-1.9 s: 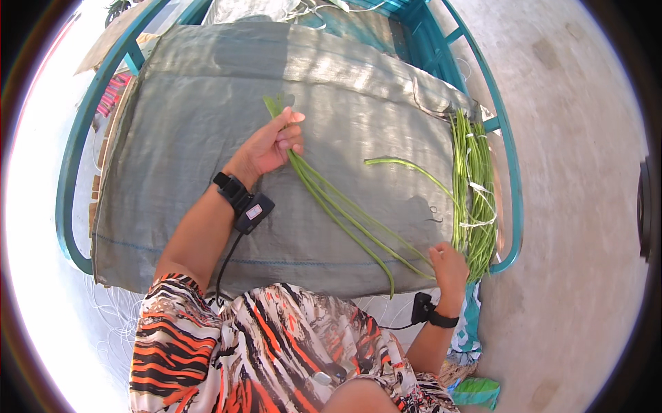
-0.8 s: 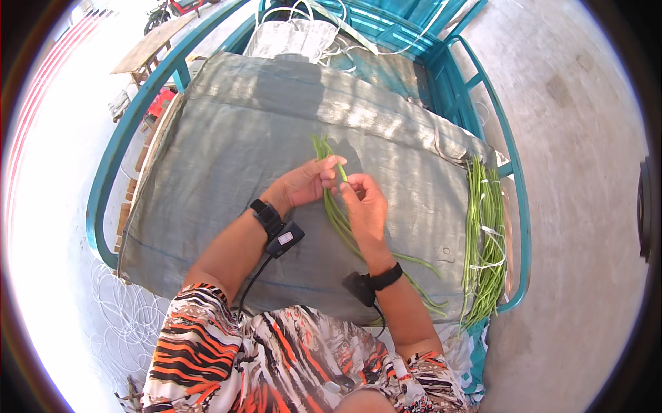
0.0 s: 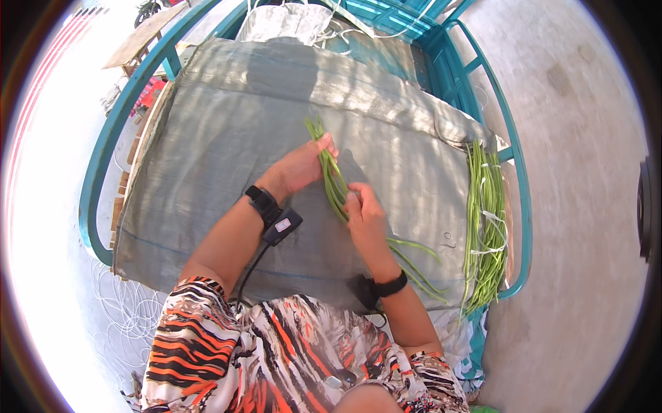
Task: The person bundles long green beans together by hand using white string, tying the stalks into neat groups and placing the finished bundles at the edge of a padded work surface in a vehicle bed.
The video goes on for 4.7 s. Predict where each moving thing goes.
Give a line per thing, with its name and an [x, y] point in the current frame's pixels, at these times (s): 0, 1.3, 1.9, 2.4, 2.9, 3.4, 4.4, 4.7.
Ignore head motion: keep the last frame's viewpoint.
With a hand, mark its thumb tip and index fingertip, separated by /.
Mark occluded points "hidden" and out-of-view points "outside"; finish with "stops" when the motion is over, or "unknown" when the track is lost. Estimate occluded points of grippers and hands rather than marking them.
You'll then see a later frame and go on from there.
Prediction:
bunch of long green beans: [342, 210] [341, 223] [340, 219] [337, 213] [338, 213] [341, 220] [330, 219] [347, 230]
single long green bean: hidden [469, 212] [417, 180] [344, 200] hidden hidden hidden hidden
single long green bean: hidden hidden [452, 187] [452, 187] [452, 187] [452, 187] [346, 182] [296, 185]
left hand: [329, 134]/[330, 150] [295, 140]/[300, 150] [303, 146]/[311, 158] [308, 145]/[324, 147] [304, 144]/[318, 147] [302, 143]/[309, 154] [316, 153]/[324, 163] [317, 157]/[324, 169]
right hand: [351, 196]/[353, 190] [460, 214]/[468, 213] [415, 183]/[413, 187] [352, 213]/[350, 205] [357, 232]/[356, 220] [405, 203]/[413, 196] [339, 217]/[331, 209] [311, 222]/[305, 215]

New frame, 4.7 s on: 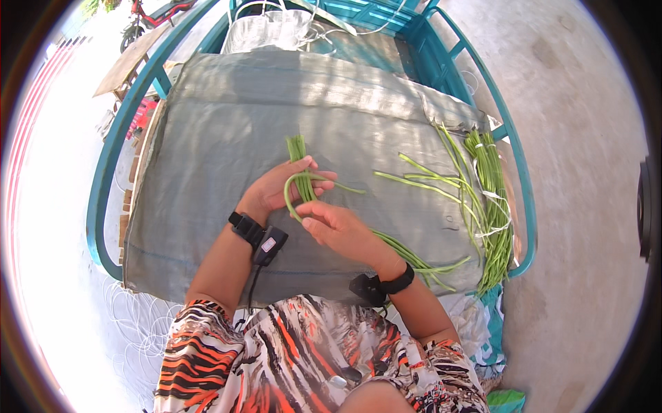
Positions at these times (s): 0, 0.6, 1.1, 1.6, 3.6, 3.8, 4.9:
bunch of long green beans: [346, 225] [343, 219] [341, 218] [344, 220] [343, 221] [347, 218] [332, 217]
single long green bean: [289, 186] [333, 199] hidden hidden hidden hidden hidden
single long green bean: [437, 190] [437, 190] [437, 190] [437, 190] [366, 224] [377, 224] hidden
pair of long green beans: [445, 180] [445, 180] [445, 180] [445, 180] [445, 180] [445, 180] [364, 171]
left hand: [309, 157]/[316, 168] [303, 150]/[317, 153] [299, 148]/[310, 146] [296, 147]/[299, 155] [286, 143]/[290, 154] [289, 140]/[293, 151] [293, 150]/[302, 155]
right hand: [308, 220]/[302, 215] [373, 241]/[368, 235] [379, 234]/[370, 232] [406, 229]/[406, 223] [381, 244]/[382, 241] [425, 254]/[427, 251] [355, 168]/[354, 167]

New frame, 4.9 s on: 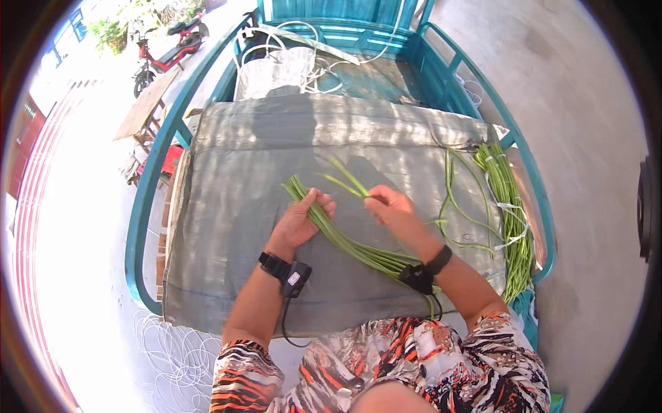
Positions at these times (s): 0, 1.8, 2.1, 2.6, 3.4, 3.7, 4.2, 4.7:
bunch of long green beans: [354, 249] [345, 237] [362, 253] [362, 254] [353, 247] [352, 246] stops
pair of long green beans: [451, 196] [451, 196] [451, 196] [448, 201] [346, 206] [340, 216] hidden hidden
right hand: [370, 202]/[369, 201] [354, 227]/[357, 222] [430, 239]/[431, 236] [445, 193]/[454, 197] [351, 211]/[350, 199] [345, 219]/[344, 209] [343, 227]/[342, 218] [353, 236]/[353, 226]

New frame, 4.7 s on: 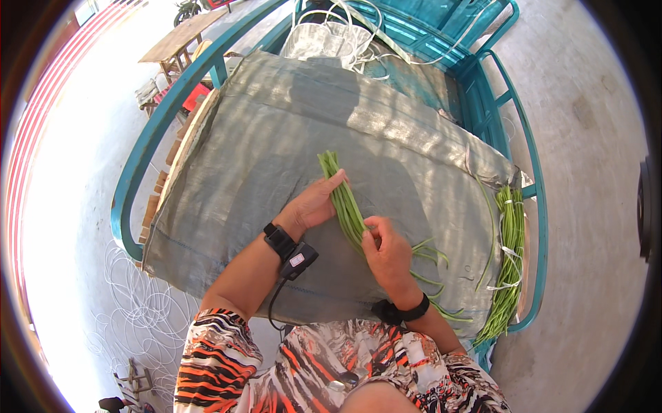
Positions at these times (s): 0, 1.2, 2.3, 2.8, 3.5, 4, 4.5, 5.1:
bunch of long green beans: [362, 237] [358, 237] [355, 239] [357, 237] [355, 238] [363, 246] [371, 253] [364, 245]
single long green bean: [492, 227] [492, 227] [492, 227] [492, 227] [492, 227] [492, 227] [495, 219] [433, 192]
left hand: [342, 171]/[348, 180] [342, 169]/[342, 181] [342, 170]/[343, 179] [343, 169]/[348, 178] [341, 170]/[345, 178] [330, 167]/[329, 181] [331, 168]/[332, 181] [341, 171]/[336, 185]
right hand: [367, 233]/[370, 222] [359, 226]/[363, 214] [351, 211]/[359, 206] [359, 204]/[362, 200] [354, 210]/[357, 206] [362, 237]/[365, 228] [475, 229]/[481, 217] [436, 196]/[434, 192]

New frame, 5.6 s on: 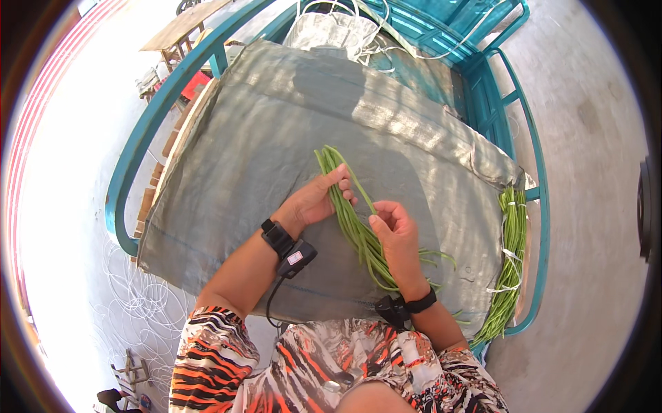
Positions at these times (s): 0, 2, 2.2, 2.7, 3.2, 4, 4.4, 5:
bunch of long green beans: [364, 240] [373, 242] [375, 240] [383, 240] [380, 246] [383, 255] [375, 250] [373, 242]
white tying string: [512, 255] [512, 255] [512, 255] [512, 255] [512, 255] [511, 254] [509, 249] [377, 176]
white tying string: [506, 288] [506, 288] [506, 288] [506, 288] [506, 288] [496, 281] [497, 267] [455, 260]
left hand: [343, 165]/[347, 176] [342, 157]/[339, 171] [346, 157]/[342, 171] [354, 157]/[350, 170] [338, 155]/[334, 170] [334, 160]/[333, 171] [330, 159]/[330, 171] [356, 171]/[362, 169]
right hand: [374, 216]/[376, 206] [382, 243]/[387, 237] [382, 245]/[386, 239] [416, 268]/[420, 263] [469, 267]/[472, 263] [514, 273]/[518, 272] [514, 259]/[513, 261] [379, 181]/[367, 178]

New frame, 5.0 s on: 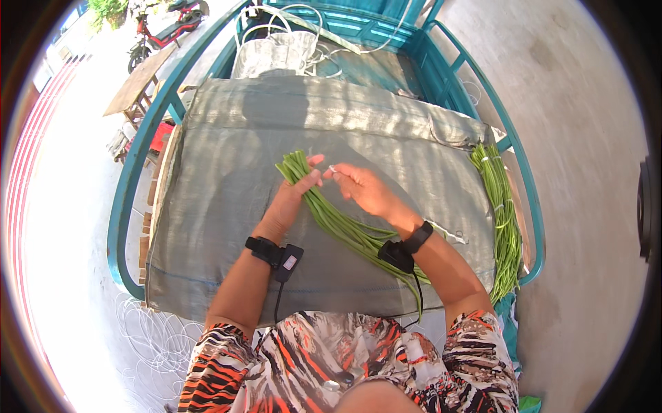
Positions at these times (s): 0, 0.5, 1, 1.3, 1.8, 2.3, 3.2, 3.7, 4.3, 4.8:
white tying string: [333, 169] [326, 160] [315, 173] [309, 175] [298, 186] [295, 180] [298, 192] [298, 194] [293, 189] [301, 186]
white tying string: [434, 226] [415, 216] stops
left hand: [315, 171]/[322, 168] [314, 171]/[316, 179] [308, 167]/[307, 182] [303, 163]/[298, 185] [294, 190]/[285, 195] [298, 179]/[296, 187] [296, 185]/[298, 185] [295, 183]/[296, 185] [280, 171]/[277, 170] [298, 189]/[295, 179]
right hand: [338, 174]/[328, 175] [339, 163]/[330, 173] [321, 173]/[322, 177] [316, 173]/[317, 178] [311, 174]/[313, 180] [308, 183]/[315, 184] [319, 180]/[313, 176] [307, 184]/[304, 176] [307, 188]/[310, 184] [306, 187]/[308, 182]

